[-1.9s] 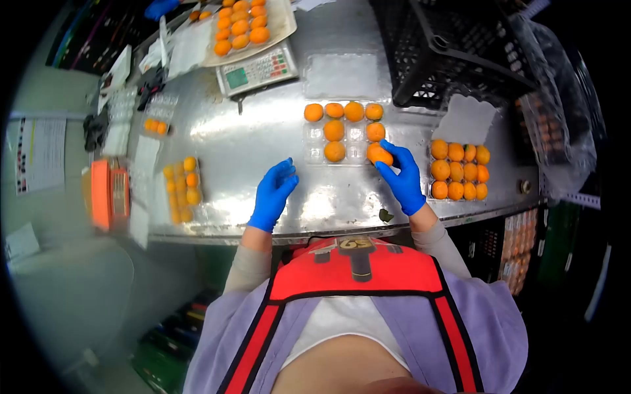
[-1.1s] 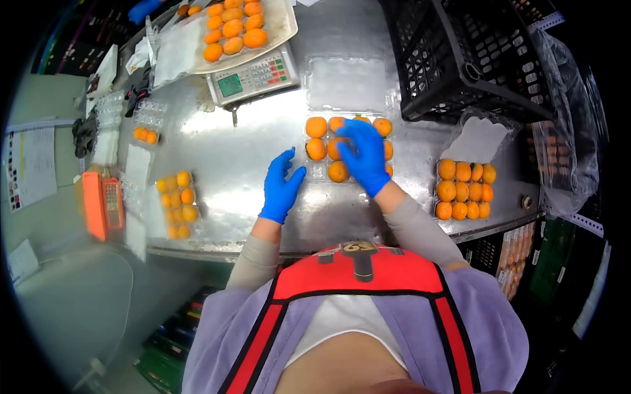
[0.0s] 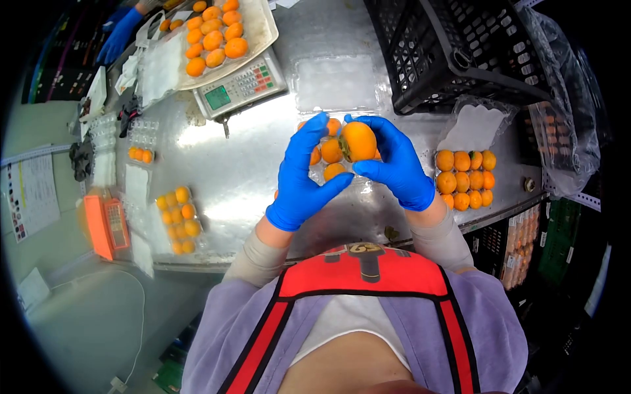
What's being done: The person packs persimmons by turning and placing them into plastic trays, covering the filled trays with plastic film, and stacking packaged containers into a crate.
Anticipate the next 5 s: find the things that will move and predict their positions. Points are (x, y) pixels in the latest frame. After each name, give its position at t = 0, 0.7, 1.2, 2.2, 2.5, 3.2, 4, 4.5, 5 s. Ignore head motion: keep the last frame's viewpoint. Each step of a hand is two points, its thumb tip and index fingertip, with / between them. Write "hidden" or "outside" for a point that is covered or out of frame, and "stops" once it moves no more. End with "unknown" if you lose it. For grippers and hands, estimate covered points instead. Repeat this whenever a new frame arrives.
orange persimmon: (358, 141) (335, 138) (351, 142) (352, 120) (354, 122) (353, 128) (355, 138) (402, 158) hidden
left hand: (347, 170)/(324, 121) (310, 133)/(337, 119) (313, 132)/(345, 128) (339, 161)/(330, 134) (339, 157)/(331, 134) (337, 159)/(338, 138) (343, 152)/(344, 117) (383, 174)/(382, 144) (306, 148)/(300, 133)
right hand: (356, 167)/(354, 123) (369, 152)/(371, 117) (353, 165)/(359, 123) (355, 131)/(355, 109) (357, 133)/(358, 109) (348, 137)/(355, 115) (353, 158)/(362, 119) (404, 173)/(413, 142) (572, 142)/(566, 127)

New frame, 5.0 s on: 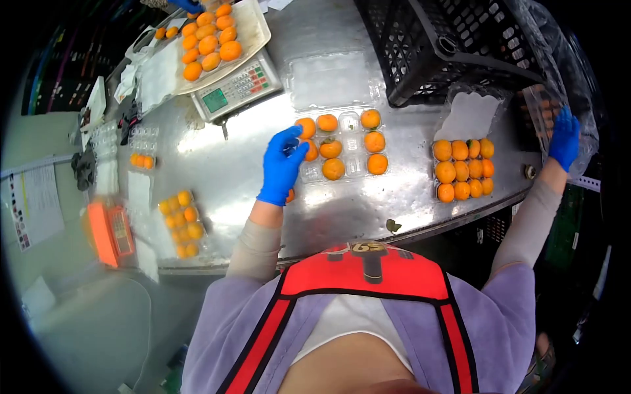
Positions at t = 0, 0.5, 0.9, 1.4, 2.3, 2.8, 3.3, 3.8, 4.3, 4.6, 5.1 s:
stack of clear labeled persimmon packs: hidden hidden hidden (283, 17) (363, 154) (452, 269) (510, 303) (532, 303) (518, 292) (519, 285) (512, 277)
left hand: (302, 144)/(296, 130) (331, 155)/(325, 136) (330, 152)/(322, 132) (246, 107)/(233, 90) (309, 168)/(281, 118) (405, 258)/(417, 220) (488, 304)/(515, 258) (525, 296)/(547, 282) (517, 288)/(530, 280) (509, 276)/(523, 270) (497, 271)/(514, 272)
right hand: (569, 124)/(562, 110) (390, 154)/(387, 137) (369, 72)/(349, 70) outside (423, 128)/(382, 114) (458, 291)/(483, 242) (486, 305)/(502, 283) (511, 299)/(517, 289) (500, 293)/(500, 292) (503, 301)/(503, 302) (506, 294)/(505, 294)

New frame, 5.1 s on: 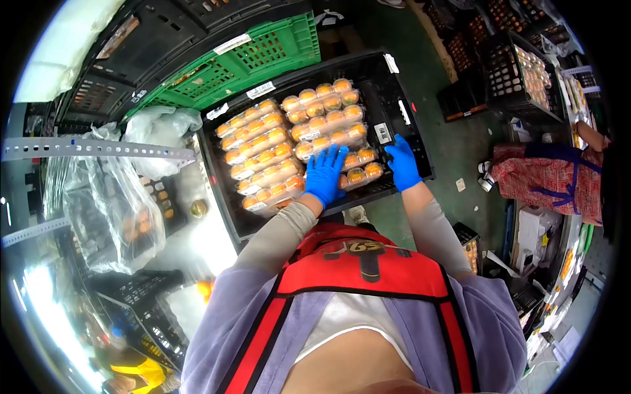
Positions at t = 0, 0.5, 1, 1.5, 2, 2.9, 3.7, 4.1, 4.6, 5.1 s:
stack of clear labeled persimmon packs: (347, 165) (339, 170) (332, 165) (325, 183) stops
left hand: (343, 189)/(344, 149) (324, 190)/(300, 155) (309, 274)/(277, 267) (294, 314)/(266, 313) (283, 363)/(270, 362) (288, 379)/(280, 379) (285, 383)/(277, 383) (286, 380)/(278, 380) (282, 382)/(274, 382) (286, 385)/(280, 385)
right hand: (387, 147)/(392, 133) (363, 160)/(370, 137) (338, 174)/(333, 168) (317, 187)/(305, 170) (286, 312)/(275, 305) outside outside outside outside outside

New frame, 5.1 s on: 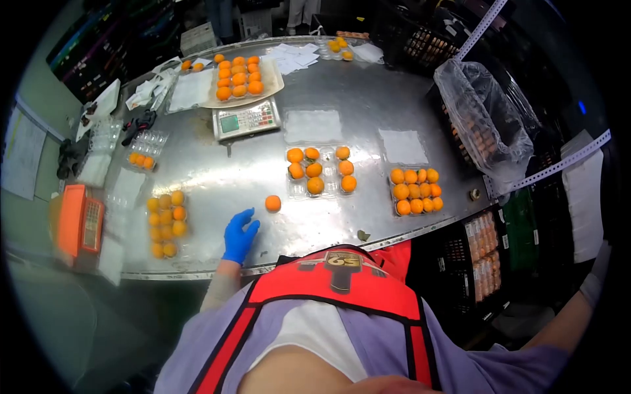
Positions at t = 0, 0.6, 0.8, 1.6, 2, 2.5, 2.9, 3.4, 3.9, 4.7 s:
orange persimmon: (346, 167) (346, 167) (346, 167) (346, 168) (340, 154) (343, 143) (343, 142) (351, 148) (352, 150) (357, 147)
left hand: (257, 224)/(251, 211) (275, 211)/(270, 195) (290, 203)/(285, 187) (320, 194)/(315, 177) (325, 172)/(320, 158) (343, 155)/(330, 124) (347, 163)/(335, 126) (354, 170)/(348, 134) (344, 157)/(346, 140) (356, 169)/(347, 125)
right hand: (524, 173)/(523, 135) (481, 70)/(468, 36) (409, 134)/(404, 118) (344, 173)/(350, 165) (341, 164)/(349, 143) (368, 157)/(381, 127) (366, 153)/(369, 126) (357, 155)/(352, 130) (349, 168)/(365, 127) (369, 153)/(360, 125)

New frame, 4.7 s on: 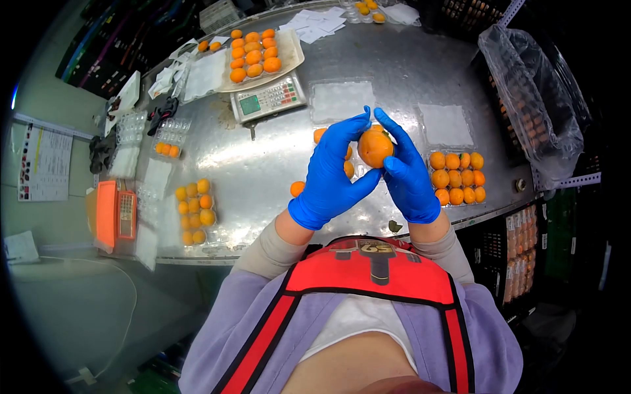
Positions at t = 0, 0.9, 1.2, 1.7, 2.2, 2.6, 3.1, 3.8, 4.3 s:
orange persimmon: (376, 148) (376, 142) (381, 134) (402, 133) (413, 140) (395, 143) (402, 158) (393, 152) (409, 159)
orange persimmon: (476, 161) (476, 161) (476, 161) (476, 161) (476, 161) (476, 161) (476, 161) (483, 159) (412, 187)
left hand: (376, 172)/(362, 119) (378, 165)/(362, 114) (381, 158)/(373, 115) (391, 162)/(382, 115) (405, 166)/(409, 131) (383, 147)/(384, 137) (389, 164)/(391, 148) (381, 156)/(382, 148) (397, 159)/(398, 157)
right hand: (389, 159)/(383, 114) (382, 166)/(407, 116) (392, 156)/(404, 121) (412, 141)/(399, 125) (418, 151)/(405, 132) (428, 201)/(439, 187) (428, 182)/(431, 180) (474, 161)/(485, 150) (408, 194)/(421, 174)

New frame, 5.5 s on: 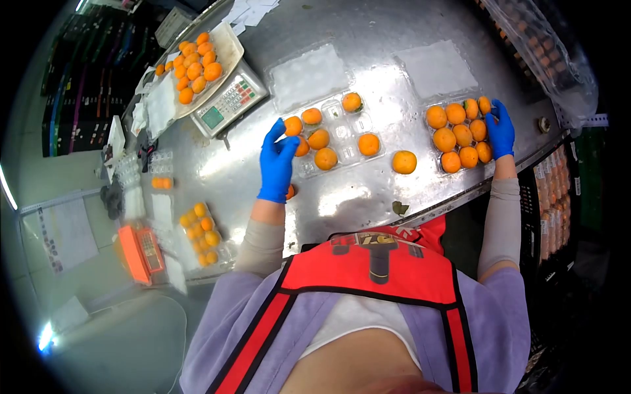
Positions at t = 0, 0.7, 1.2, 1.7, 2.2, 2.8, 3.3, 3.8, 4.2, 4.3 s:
orange persimmon: (403, 162) (401, 163) (334, 124) (334, 127) (334, 127) (334, 127) (334, 127) (334, 127) hidden hidden
orange persimmon: (369, 145) (369, 145) (369, 145) (369, 145) (369, 145) (379, 135) (386, 140) (395, 149) (394, 141) (394, 140)
left hand: (295, 140)/(282, 122) (310, 133)/(305, 123) (310, 134)/(308, 125) (313, 132)/(306, 118) (361, 147)/(358, 126) (369, 139)/(376, 124) (375, 141)/(384, 123) (357, 133)/(352, 99) (367, 142)/(380, 118) (372, 144)/(383, 118)
right hand: (488, 111)/(491, 104) (404, 172)/(400, 150) (333, 136)/(334, 111) (371, 156)/(372, 133) (382, 142)/(384, 126) (385, 159)/(396, 108) (377, 153)/(393, 118) (419, 136)/(372, 138) (417, 121)/(376, 127) (417, 121)/(376, 126)

